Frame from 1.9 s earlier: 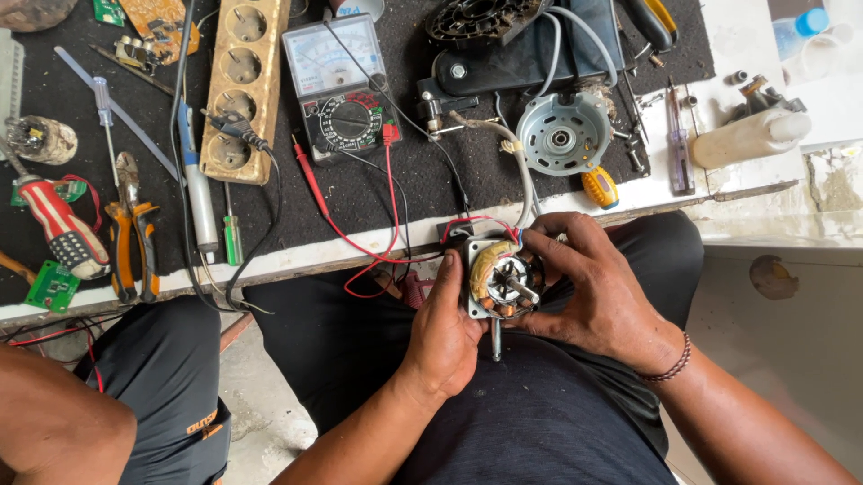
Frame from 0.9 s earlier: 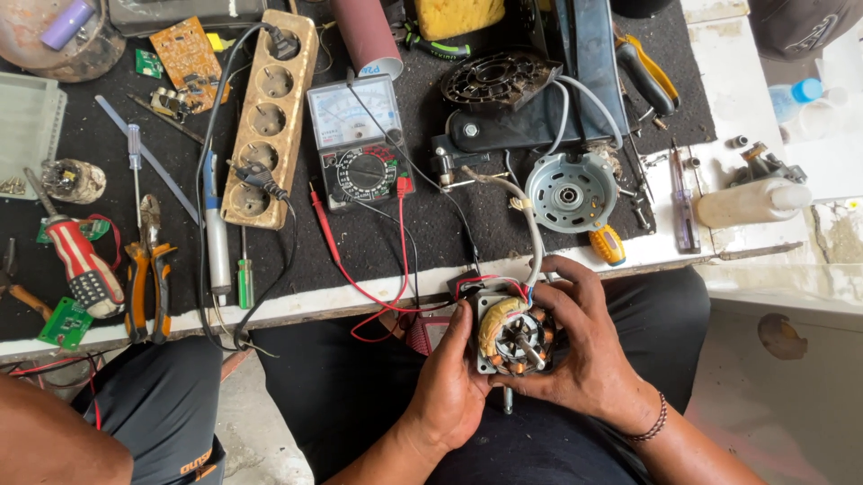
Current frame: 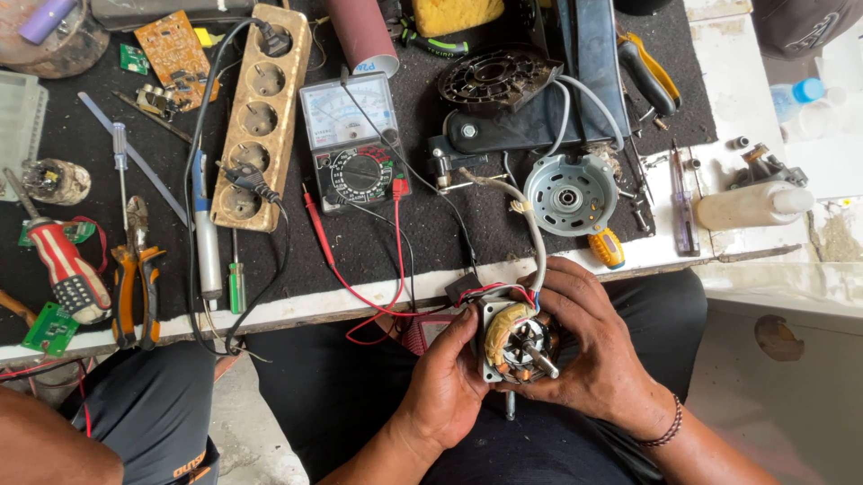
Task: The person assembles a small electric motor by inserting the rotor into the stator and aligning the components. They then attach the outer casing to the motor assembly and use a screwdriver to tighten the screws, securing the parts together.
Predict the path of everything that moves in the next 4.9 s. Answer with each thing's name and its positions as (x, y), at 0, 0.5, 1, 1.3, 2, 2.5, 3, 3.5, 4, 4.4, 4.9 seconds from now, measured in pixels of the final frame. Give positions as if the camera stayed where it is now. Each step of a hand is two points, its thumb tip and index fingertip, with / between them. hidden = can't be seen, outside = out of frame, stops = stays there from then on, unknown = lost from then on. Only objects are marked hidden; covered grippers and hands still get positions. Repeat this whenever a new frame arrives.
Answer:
left hand: (471, 308)/(506, 293) (471, 306)/(501, 292) (487, 316)/(501, 295) (487, 309)/(507, 292) (479, 321)/(516, 306) (463, 315)/(543, 326) (460, 312)/(548, 335) (459, 316)/(553, 337) (459, 311)/(550, 337) (455, 309)/(546, 336) (487, 321)/(539, 320)
right hand: (498, 382)/(522, 287) (498, 383)/(524, 283) (494, 398)/(521, 286) (493, 392)/(524, 288) (558, 386)/(543, 295) (525, 362)/(529, 335) (544, 359)/(553, 376) (553, 389)/(545, 376) (554, 379)/(540, 378) (540, 351)/(526, 366) (555, 420)/(557, 299)

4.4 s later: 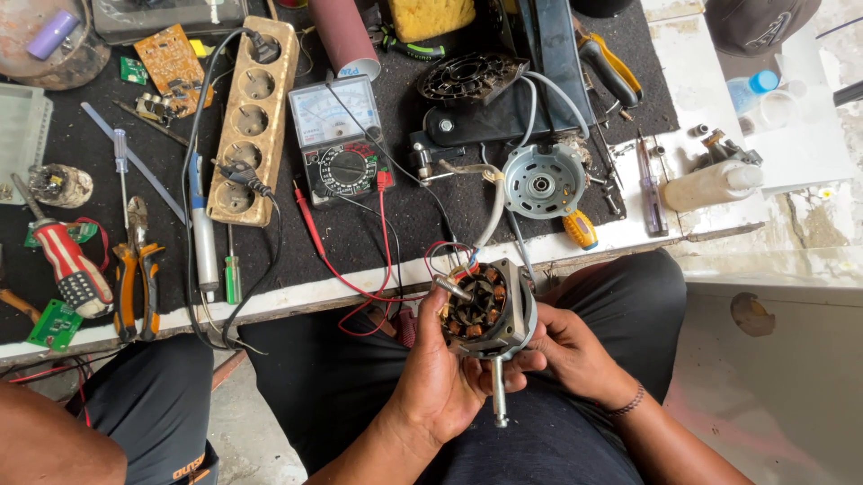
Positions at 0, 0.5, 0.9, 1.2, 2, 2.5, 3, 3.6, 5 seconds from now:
electric motor with copper coils: (488, 307) (507, 315) (509, 317) (510, 310) (501, 315) (480, 319) (491, 308) (488, 304) (485, 305)
left hand: (438, 287)/(525, 309) (466, 294)/(518, 295) (478, 296)/(499, 281) (460, 288)/(515, 295) (452, 317)/(493, 300) (447, 321)/(454, 267) (476, 335)/(453, 262) (479, 341)/(442, 254) (467, 328)/(461, 265)
right hand: (520, 325)/(510, 343) (532, 381)/(533, 273) (521, 374)/(527, 256) (510, 362)/(513, 270) (511, 367)/(501, 285) (501, 372)/(489, 264) (515, 365)/(500, 251) (517, 352)/(504, 244) (500, 356)/(494, 243)

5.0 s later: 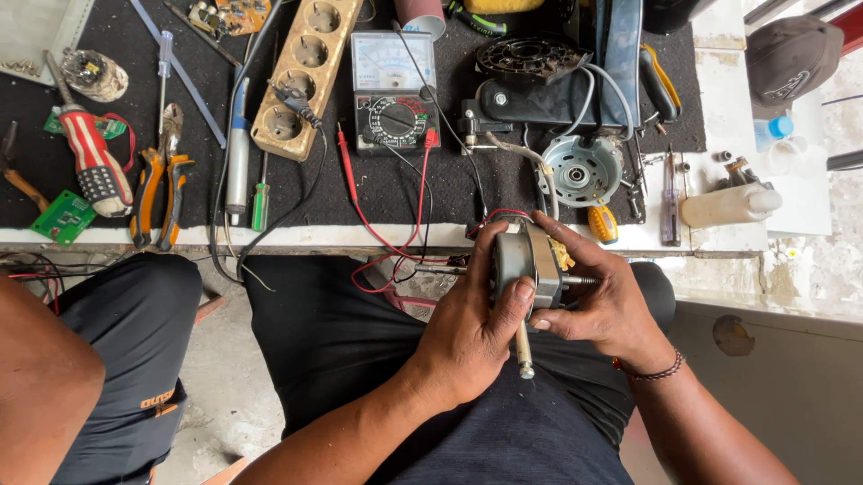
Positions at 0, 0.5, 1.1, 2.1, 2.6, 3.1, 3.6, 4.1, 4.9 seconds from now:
electric motor with copper coils: (529, 269) (531, 269) (527, 268) (536, 279) (524, 276) (514, 261) (502, 247) (528, 276) (525, 283)
clear purple tester screwdriver: (670, 202) (670, 202) (670, 202) (670, 202) (670, 202) (670, 202) (670, 202) (684, 210) outside
left hand: (524, 281)/(512, 228) (528, 285)/(510, 220) (524, 284)/(506, 217) (516, 278)/(516, 241) (506, 268)/(516, 247) (501, 261)/(505, 239) (486, 247)/(499, 236) (501, 272)/(540, 282) (501, 283)/(524, 273)
right hand: (534, 321)/(537, 218) (539, 313)/(542, 231) (533, 310)/(530, 230) (528, 345)/(549, 222) (536, 342)/(576, 236) (604, 318)/(628, 251) (710, 260)/(722, 252) (687, 238)/(692, 241) outside

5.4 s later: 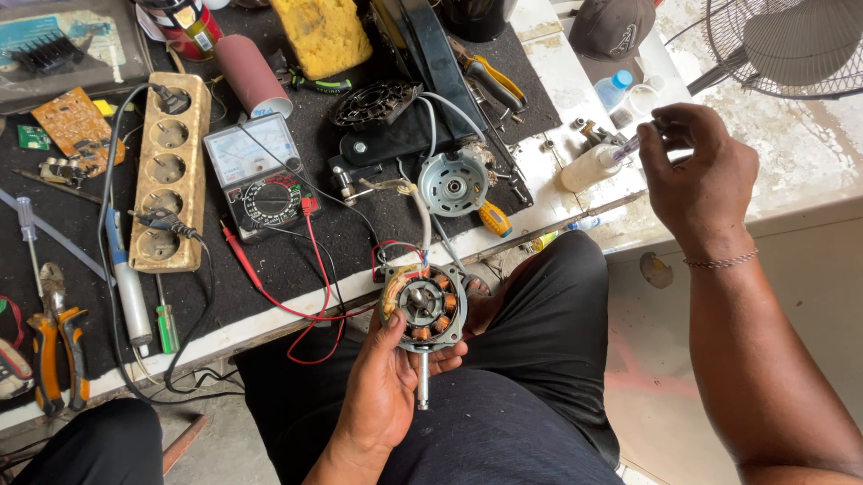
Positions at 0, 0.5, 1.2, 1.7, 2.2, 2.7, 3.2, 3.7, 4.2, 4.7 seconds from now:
clear purple tester screwdriver: (636, 141) (626, 146) (649, 138) (734, 127) (531, 256) (502, 270) (507, 275) (649, 205) (689, 125) (619, 143)
left hand: (399, 317)/(418, 292) (401, 316)/(420, 291) (403, 314)/(427, 294) (385, 297)/(448, 291) (389, 296)/(454, 303) (391, 297)/(451, 299) (397, 300)/(455, 303) (396, 304)/(440, 289) (400, 305)/(446, 299) (399, 308)/(449, 302)
right hand: (647, 128)/(659, 120) (631, 137)/(643, 125) (667, 118)/(685, 113) (822, 112)/(804, 102) (589, 238)/(603, 216) (549, 252)/(565, 233) (551, 260)/(565, 239) (706, 191)/(663, 199) (726, 95)/(744, 94) (618, 139)/(636, 129)

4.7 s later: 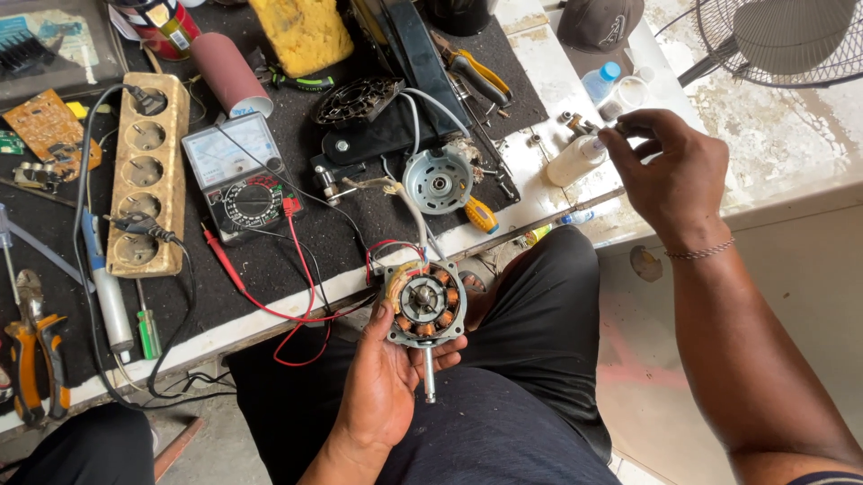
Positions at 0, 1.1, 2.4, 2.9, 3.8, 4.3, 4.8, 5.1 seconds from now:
clear purple tester screwdriver: (604, 137) (706, 121) (477, 290) (477, 285) (631, 131) (605, 140) (671, 198) (526, 310)
left hand: (384, 308)/(436, 301) (387, 305)/(434, 295) (379, 302)/(437, 301) (381, 302)/(436, 299) (395, 315)/(423, 290) (402, 311)/(418, 281) (408, 304)/(416, 280) (406, 304)/(417, 277)
right hand: (604, 132)/(621, 122) (771, 112)/(786, 96) (522, 278)/(545, 249) (520, 280)/(541, 252) (649, 109)/(669, 105) (617, 125)/(636, 117) (724, 211)/(753, 221) (590, 337)/(604, 294)

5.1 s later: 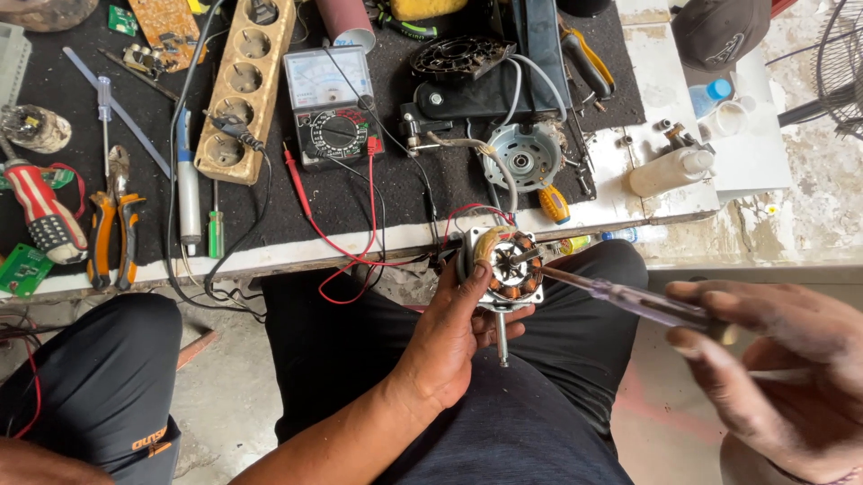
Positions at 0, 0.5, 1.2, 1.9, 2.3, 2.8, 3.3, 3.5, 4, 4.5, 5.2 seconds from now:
electric motor with copper coils: (504, 265) (505, 265) (508, 266) (495, 271) (491, 273) (488, 273) (485, 275) (485, 275) (486, 276) (488, 277) (490, 270)
clear purple tester screwdriver: (631, 299) (595, 295) (602, 299) (782, 208) (671, 167) (638, 161) (647, 132) stops
round gray metal motor cover: (522, 158) (522, 158) (522, 158) (522, 158) (522, 158) (522, 158) (522, 158) (522, 158) (530, 166) (576, 192) (619, 323)
left hand: (485, 267)/(492, 246) (484, 266)/(494, 246) (482, 268)/(494, 243) (468, 273)/(481, 252) (456, 274)/(491, 268) (450, 274)/(488, 273) (449, 273)/(490, 277) (450, 276)/(489, 278) (450, 276)/(488, 272) (454, 278)/(489, 271) (451, 269)/(491, 264)
right hand: (683, 343)/(715, 303) (640, 323)/(675, 309) (647, 331)/(670, 312) (814, 238)/(861, 236) (645, 203)/(662, 205) (607, 193)/(625, 198) (578, 187)/(600, 170) (542, 163)/(570, 147) (571, 169)/(568, 145) (621, 192)/(618, 154) (624, 344)/(614, 305)

